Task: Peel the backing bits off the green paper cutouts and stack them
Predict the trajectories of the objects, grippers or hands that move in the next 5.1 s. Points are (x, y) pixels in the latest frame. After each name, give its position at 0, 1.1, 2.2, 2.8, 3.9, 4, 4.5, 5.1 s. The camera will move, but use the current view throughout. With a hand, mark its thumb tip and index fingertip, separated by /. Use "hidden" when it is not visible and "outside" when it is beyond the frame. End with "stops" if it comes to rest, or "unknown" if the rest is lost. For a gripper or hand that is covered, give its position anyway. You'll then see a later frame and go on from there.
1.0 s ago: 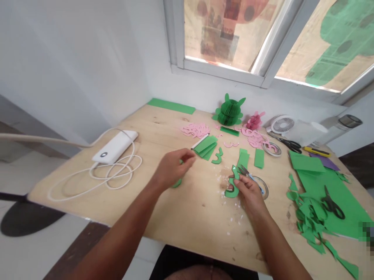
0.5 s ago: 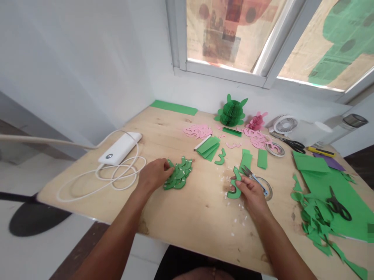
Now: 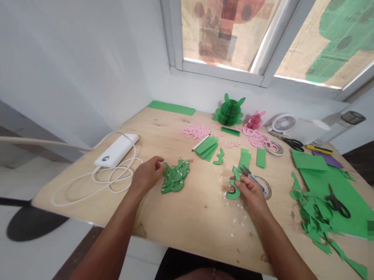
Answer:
single wavy green paper cutout: (167, 170) (172, 166) (228, 188) (229, 185) (233, 185) stops
pile of green cutouts with white backing bits: (176, 177) (187, 169) (194, 168) stops
left hand: (164, 167)/(164, 164) (163, 162)/(162, 163) (229, 174)/(233, 166) (229, 172)/(230, 165) (234, 173)/(230, 171) stops

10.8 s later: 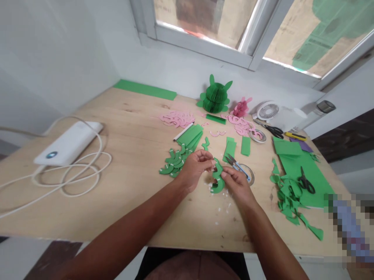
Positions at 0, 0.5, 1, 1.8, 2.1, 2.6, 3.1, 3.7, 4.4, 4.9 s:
left hand: (218, 162)/(211, 158) (217, 163)/(212, 159) (218, 163)/(212, 159) (217, 163)/(211, 159) (218, 163)/(212, 159) (219, 164)/(213, 160) (219, 163)/(218, 155) (219, 167)/(219, 161) (216, 164)/(217, 163) (216, 161)/(218, 157)

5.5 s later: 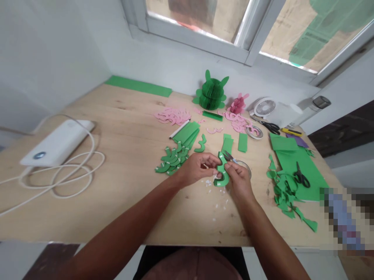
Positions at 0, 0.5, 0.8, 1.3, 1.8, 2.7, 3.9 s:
stack of wavy green paper cutouts: (222, 170) (223, 169) (223, 169) (221, 169) (218, 164) (214, 158) (216, 159)
left hand: (220, 174)/(220, 166) (219, 171)/(221, 167) (220, 171)/(221, 163) (221, 168)/(218, 171) (217, 163)/(214, 166) (212, 157)/(210, 161) (214, 157)/(213, 160)

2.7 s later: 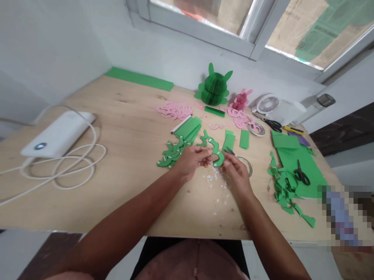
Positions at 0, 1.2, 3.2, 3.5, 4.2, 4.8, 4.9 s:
left hand: (214, 152)/(212, 156) (216, 153)/(215, 156) (217, 152)/(215, 154) (216, 151)/(214, 153) (218, 152)/(216, 154) (220, 155)/(217, 159) (221, 157)/(219, 161)
right hand: (224, 161)/(221, 155) (223, 163)/(220, 160) (219, 165)/(223, 167) (221, 163)/(218, 164) (217, 165)/(217, 167) (226, 160)/(223, 160) (225, 161)/(224, 161)

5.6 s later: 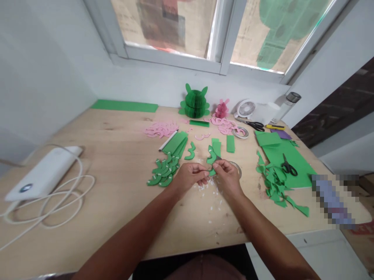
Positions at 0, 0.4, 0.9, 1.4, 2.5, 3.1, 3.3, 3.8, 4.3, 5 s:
stack of wavy green paper cutouts: (212, 161) (212, 161) (212, 161) (213, 160) (208, 165) (210, 171) (207, 173) (205, 175) (202, 180) (209, 170)
left hand: (211, 174)/(209, 176) (211, 174)/(210, 174) (212, 175)/(206, 180) (211, 177)/(211, 169) (210, 165)/(207, 163) (213, 170)/(209, 168) (212, 165)/(209, 167) (209, 167)/(207, 163) (203, 165)/(202, 168) (209, 169)/(208, 168)
right hand: (213, 165)/(215, 166) (215, 164)/(216, 166) (215, 165)/(216, 166) (216, 163)/(216, 166) (210, 168)/(210, 170) (213, 166)/(215, 167) (212, 168)/(212, 168) (209, 169)/(211, 171) (204, 174)/(206, 175) (214, 164)/(215, 166)

